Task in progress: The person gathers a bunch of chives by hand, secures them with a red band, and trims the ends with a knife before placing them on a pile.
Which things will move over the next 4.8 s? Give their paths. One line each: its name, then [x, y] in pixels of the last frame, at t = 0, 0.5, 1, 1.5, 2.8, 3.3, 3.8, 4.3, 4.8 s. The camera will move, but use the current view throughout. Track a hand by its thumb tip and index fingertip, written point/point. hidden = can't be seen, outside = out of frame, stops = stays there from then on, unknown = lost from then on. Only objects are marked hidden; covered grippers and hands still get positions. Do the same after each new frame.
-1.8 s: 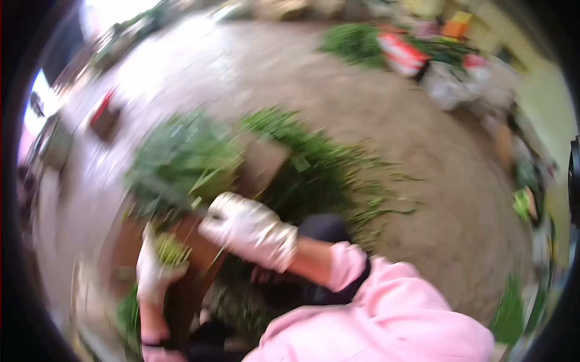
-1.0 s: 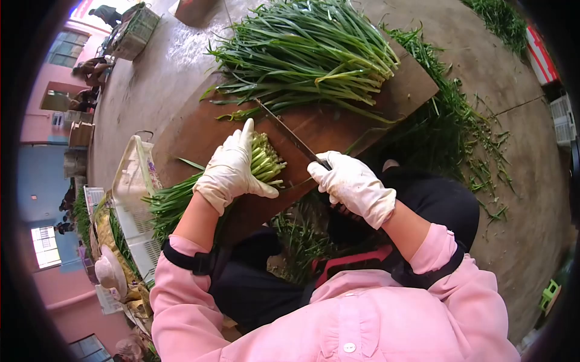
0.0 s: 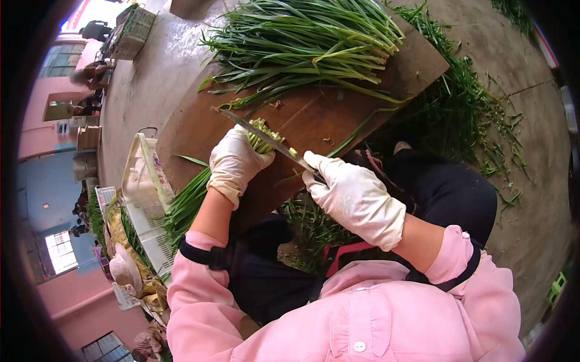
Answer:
kitchen knife: [270, 141] [266, 150] [255, 131] [267, 133] [520, 84] [451, 154] hidden hidden hidden
chive bunch with red band: [216, 176] [212, 173] [214, 173] [216, 166] [210, 172] [202, 185] [207, 186] [213, 187] [211, 213]
left hand: [273, 155]/[255, 134] [272, 156]/[263, 147] [276, 151]/[260, 133] [274, 156]/[254, 133] [265, 170]/[237, 123] [263, 163]/[245, 141] [244, 196]/[209, 141] [245, 191]/[214, 147] [258, 233]/[217, 181]
right hand: [309, 177]/[311, 161] [308, 192]/[307, 171] [285, 165]/[292, 163] [290, 164]/[298, 161] [500, 147]/[497, 135] [451, 178]/[459, 167] [327, 144]/[343, 133] [263, 127]/[269, 128] [249, 213]/[215, 151]

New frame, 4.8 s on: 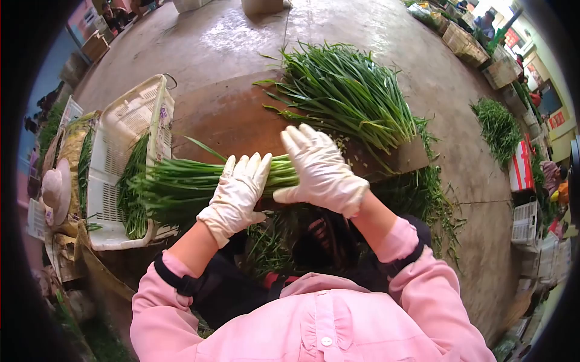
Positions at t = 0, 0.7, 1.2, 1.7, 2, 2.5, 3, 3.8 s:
chive bunch with red band: [217, 183] [232, 151] [232, 151] [232, 151] [232, 151] [232, 151] [230, 149] [234, 154]
small dark cloth: hidden hidden hidden hidden [336, 207] [375, 182] [345, 145] [327, 163]
left hand: [263, 218]/[265, 156] [234, 172]/[242, 124] [239, 137]/[236, 120] [249, 142]/[250, 130] [326, 212]/[334, 201] [322, 188]/[318, 171] [283, 176]/[286, 129] [284, 178]/[291, 138]
right hand: [282, 192]/[290, 133] [297, 165]/[299, 129] [335, 207]/[339, 208] [302, 235]/[304, 228] [324, 215]/[328, 202] [367, 187]/[368, 163] [337, 144]/[332, 138] [319, 146]/[321, 159]

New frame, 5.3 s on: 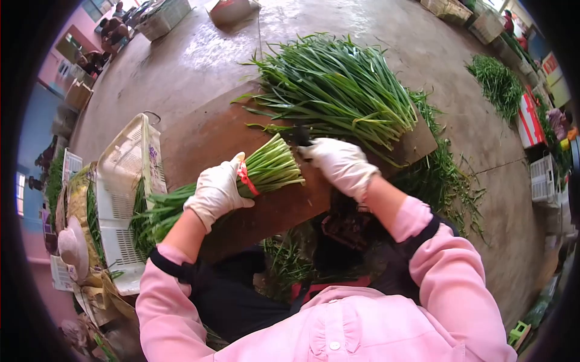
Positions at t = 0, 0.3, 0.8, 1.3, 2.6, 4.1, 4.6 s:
chive bunch with red band: [222, 187] [224, 178] [226, 178] [225, 178] [223, 172] [146, 320] outside
small dark cloth: [300, 138] [282, 141] [331, 154] [313, 141] [299, 155] hidden hidden
left hand: [250, 204]/[238, 154] [240, 200]/[247, 158] [274, 205]/[263, 129] [277, 159]/[269, 147] [280, 189]/[274, 140] outside/[149, 339] outside
right hand: [300, 148]/[300, 151] [285, 171]/[275, 162] [332, 170]/[332, 152] [315, 138]/[321, 137] [310, 178]/[303, 166] outside/[221, 321] [190, 315]/[169, 278]

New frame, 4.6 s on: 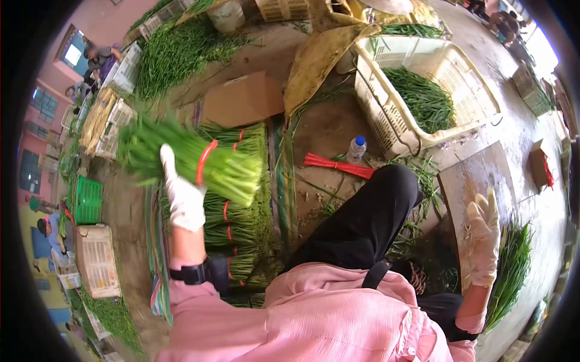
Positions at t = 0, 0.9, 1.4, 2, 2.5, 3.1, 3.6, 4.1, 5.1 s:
chive bunch with red band: [190, 158] [217, 195] [213, 200] stops
left hand: [164, 149]/[189, 138] [219, 216]/[198, 191] [197, 210]/[197, 211] [207, 198]/[205, 206] [169, 201]/[170, 203] [211, 207]/[207, 206] [194, 203]/[189, 203] [195, 149]/[217, 145] [409, 154]/[415, 159]
right hand: [474, 209]/[490, 191] [455, 241]/[468, 227] [447, 242]/[457, 228] [441, 242]/[451, 227] [444, 246]/[453, 234] [438, 248]/[445, 237] [436, 249]/[442, 238] [451, 236]/[463, 220] [436, 225]/[434, 216]

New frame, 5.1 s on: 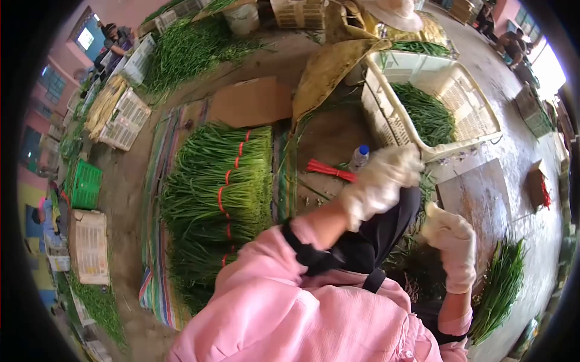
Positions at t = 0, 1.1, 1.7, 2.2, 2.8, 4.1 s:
chive bunch with red band: [216, 197] [216, 195] [191, 172] [495, 212] [486, 272] [479, 258]
left hand: [411, 158]/[417, 165] [227, 180]/[244, 191] [209, 184]/[215, 176] [476, 251]/[474, 229] [490, 272]/[486, 277] [484, 268]/[482, 266]
right hand: [433, 227]/[432, 219] [433, 207]/[439, 192] [423, 194]/[426, 174] [507, 222]/[497, 204] [492, 284]/[493, 274] [473, 284]/[484, 276]

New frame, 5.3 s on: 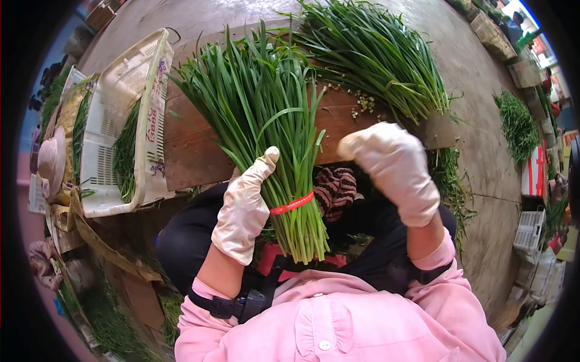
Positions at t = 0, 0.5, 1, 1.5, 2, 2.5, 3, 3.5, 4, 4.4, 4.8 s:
chive bunch with red band: [270, 145] [275, 150] [266, 146] [225, 137] [213, 141] [224, 134] [233, 137] [216, 142] [106, 253] [92, 297] outside
left hand: [274, 154]/[280, 148] [280, 162]/[278, 154] [264, 152]/[274, 147] [237, 144]/[253, 138] [210, 139]/[234, 131] [242, 147]/[260, 138] [251, 156]/[260, 141] [196, 164]/[237, 130] [102, 250]/[120, 212] [91, 291]/[92, 258] outside
right hand: [350, 149]/[353, 147] [294, 211]/[301, 207] [367, 116]/[371, 133] [278, 218]/[306, 218] [485, 233]/[491, 237] [281, 188]/[293, 182] [325, 109]/[329, 105] [275, 252]/[272, 171] [189, 291]/[138, 203] [120, 308]/[89, 260] [190, 164]/[187, 138]

